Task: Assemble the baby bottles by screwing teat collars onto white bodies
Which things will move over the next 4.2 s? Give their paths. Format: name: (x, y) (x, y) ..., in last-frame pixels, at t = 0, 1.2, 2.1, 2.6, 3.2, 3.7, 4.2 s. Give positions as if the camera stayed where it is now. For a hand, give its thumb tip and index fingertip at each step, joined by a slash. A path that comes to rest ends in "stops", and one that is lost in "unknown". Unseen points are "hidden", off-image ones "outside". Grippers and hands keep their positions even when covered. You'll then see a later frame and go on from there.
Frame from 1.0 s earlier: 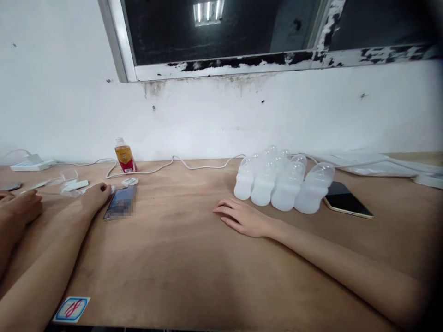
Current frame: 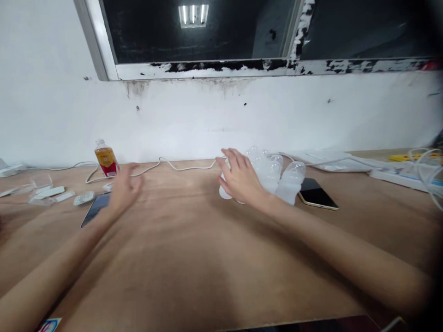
white bottle body: (226, 189) (186, 199) (168, 188) (190, 196) (176, 191) (174, 184) (161, 175)
clear dome cap: hidden (194, 196) (208, 185) (217, 177) stops
white screw collar: hidden hidden (166, 174) (195, 193) (179, 176) (200, 176) (197, 205)
clear silicone teat: hidden hidden (165, 165) (172, 166) (181, 166) (206, 174) hidden
left hand: (142, 181)/(141, 173) (200, 209)/(198, 190) (177, 185)/(171, 179) (192, 199)/(191, 191) (185, 190)/(183, 182) (183, 183)/(175, 176) (168, 178)/(152, 166)
right hand: (220, 179)/(216, 164) (191, 207)/(189, 188) (205, 177)/(205, 166) (194, 188)/(198, 198) (192, 178)/(191, 165) (199, 183)/(195, 174) (192, 199)/(198, 198)

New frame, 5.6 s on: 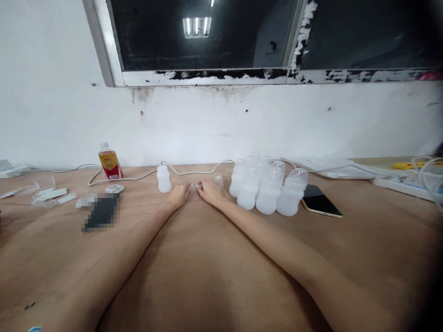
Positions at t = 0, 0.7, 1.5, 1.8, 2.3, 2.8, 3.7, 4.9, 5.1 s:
white bottle body: (235, 184) (235, 184) (235, 185) (233, 182) (196, 172) (183, 189) (177, 187) (177, 201) (174, 201)
clear dome cap: (239, 166) (239, 166) hidden hidden (206, 163) (202, 169) (217, 183) stops
white screw collar: (189, 189) (188, 188) (188, 188) (188, 188) (188, 188) (188, 188) (188, 188) (199, 191) (207, 184)
white screw collar: hidden hidden hidden hidden hidden (195, 172) (186, 170) (199, 191) (207, 184)
clear silicone teat: hidden hidden hidden hidden hidden hidden (191, 163) (210, 180) (214, 183)
left hand: (189, 191)/(192, 184) (181, 181)/(176, 176) (167, 168)/(151, 153) (161, 177)/(153, 166) (201, 162)/(200, 161) (204, 175)/(200, 170) (193, 181)/(185, 166) (197, 206)/(197, 191) (190, 203)/(190, 190)
right hand: (198, 187)/(199, 185) (209, 183)/(211, 179) (229, 163)/(232, 157) (229, 168)/(228, 161) (197, 158)/(202, 161) (200, 163)/(200, 163) (209, 179)/(209, 169) (199, 188)/(197, 184) (204, 188)/(203, 176)

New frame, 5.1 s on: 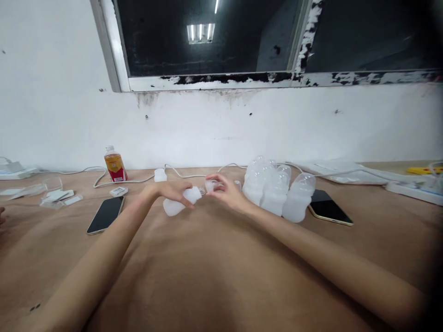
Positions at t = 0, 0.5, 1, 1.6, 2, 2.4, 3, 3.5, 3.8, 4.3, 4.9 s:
white bottle body: (177, 204) (178, 186) (173, 184) stops
white bottle body: (253, 194) (253, 194) (253, 194) (253, 194) (253, 194) (253, 194) (253, 194) (253, 194) (253, 194) (253, 194) (242, 193)
clear dome cap: (258, 177) (258, 177) (258, 177) (258, 177) (258, 177) (258, 177) (258, 177) (258, 177) (258, 177) (258, 177) (250, 168)
white screw collar: (210, 187) (195, 190) stops
white screw collar: (210, 187) (205, 219) (205, 214) (200, 201) (198, 197) (195, 196) (195, 191) (190, 190) (186, 190) stops
clear silicone teat: (217, 186) (211, 198) (206, 208) (204, 198) (206, 191) (203, 193) (201, 190) (209, 190) (214, 190) stops
left hand: (193, 206)/(193, 193) (180, 185)/(179, 170) (180, 182)/(180, 164) (208, 208)/(206, 193) (204, 202)/(204, 193) (201, 199)/(202, 190) (198, 192)/(198, 186) (195, 200)/(197, 192) (194, 203)/(195, 196) (212, 206)/(217, 206) (217, 200)/(222, 199)
right hand: (208, 191)/(206, 179) (200, 213)/(207, 212) (202, 207)/(206, 212) (204, 195)/(203, 201) (208, 190)/(211, 185) (206, 186)/(208, 179) (204, 189)/(203, 188) (212, 200)/(205, 193) (232, 215)/(220, 210) (265, 180)/(261, 170) (242, 175)/(246, 165)

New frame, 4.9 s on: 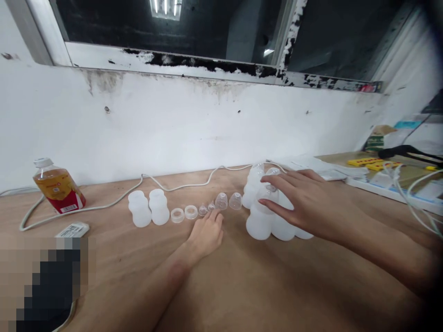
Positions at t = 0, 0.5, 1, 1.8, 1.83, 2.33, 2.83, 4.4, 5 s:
white bottle body: (260, 221) (206, 242) (174, 255) (174, 260) (173, 261) (199, 248) (206, 257) (126, 235) (134, 237)
clear dome cap: (269, 191) (238, 230) (246, 232) (236, 211) (236, 211) (243, 214) stops
white screw collar: hidden (228, 234) (181, 241) (178, 245) (178, 246) (212, 242) (226, 263) (217, 256) (218, 256)
clear silicone teat: hidden hidden (187, 240) (187, 248) (186, 249) (223, 244) (242, 268) (222, 256) (223, 257)
left hand: (221, 225)/(225, 222) (233, 247)/(232, 226) (197, 244)/(187, 229) (197, 248)/(184, 232) (197, 248)/(184, 232) (210, 263)/(206, 238) (213, 269)/(215, 246) (146, 239)/(136, 227) unknown
right hand: (263, 202)/(261, 185) (233, 233)/(231, 225) (246, 234)/(242, 220) (230, 210)/(230, 199) (230, 210)/(230, 199) (217, 256)/(206, 244) (225, 272)/(212, 250) (215, 266)/(214, 248) (216, 266)/(213, 247)

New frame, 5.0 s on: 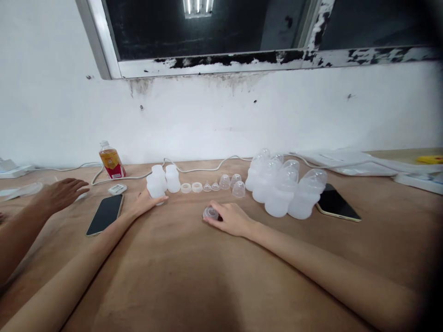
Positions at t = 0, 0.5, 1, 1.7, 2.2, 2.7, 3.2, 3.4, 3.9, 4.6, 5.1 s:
white bottle body: (280, 198) (280, 198) (280, 198) (280, 198) (280, 198) (276, 203) (202, 213) (200, 213) (184, 206) (200, 209) (203, 213)
clear dome cap: (289, 172) (289, 172) (289, 172) (289, 172) (289, 172) (256, 186) (224, 201) (211, 206) (228, 192) stops
white screw collar: (210, 215) (212, 216) (205, 201) (199, 196) stops
white screw collar: hidden hidden hidden hidden hidden hidden hidden hidden (196, 198) (207, 205) (208, 210)
clear silicone teat: (211, 211) (213, 210) (206, 199) (208, 192) stops
clear silicone teat: hidden hidden hidden hidden hidden hidden hidden hidden (204, 196) (213, 202) (213, 203)
right hand: (206, 219)/(209, 210) (206, 212)/(212, 211) (209, 194)/(207, 196) (210, 194)/(212, 188) (214, 192)/(213, 184) (270, 189)/(279, 184) unknown

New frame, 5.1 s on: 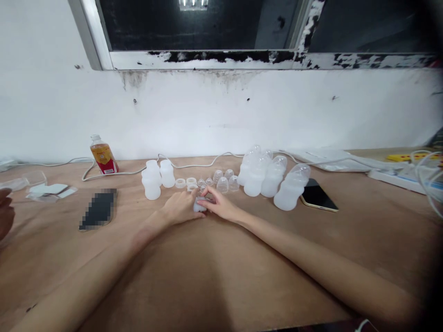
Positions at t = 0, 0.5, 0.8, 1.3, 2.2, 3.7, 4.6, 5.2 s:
white bottle body: (197, 206) (198, 207) (194, 202) (196, 203) (174, 189) (165, 185) stops
white screw collar: (201, 203) (203, 204) (203, 200) (202, 198) (204, 209) (204, 209) (210, 208) (205, 207)
clear silicone teat: (206, 196) (207, 198) (207, 198) (206, 201) stops
left hand: (204, 214)/(199, 195) (208, 218)/(202, 195) (205, 219)/(201, 191) (205, 219)/(199, 192) (179, 183)/(174, 171) (168, 177)/(170, 167) (206, 217)/(218, 197) (210, 213)/(209, 195)
right hand: (198, 201)/(204, 199) (201, 204)/(205, 209) (201, 212)/(200, 200) (203, 195)/(200, 193) (202, 209)/(197, 193) (204, 204)/(205, 205) (206, 207)/(209, 208) (206, 202)/(205, 202)

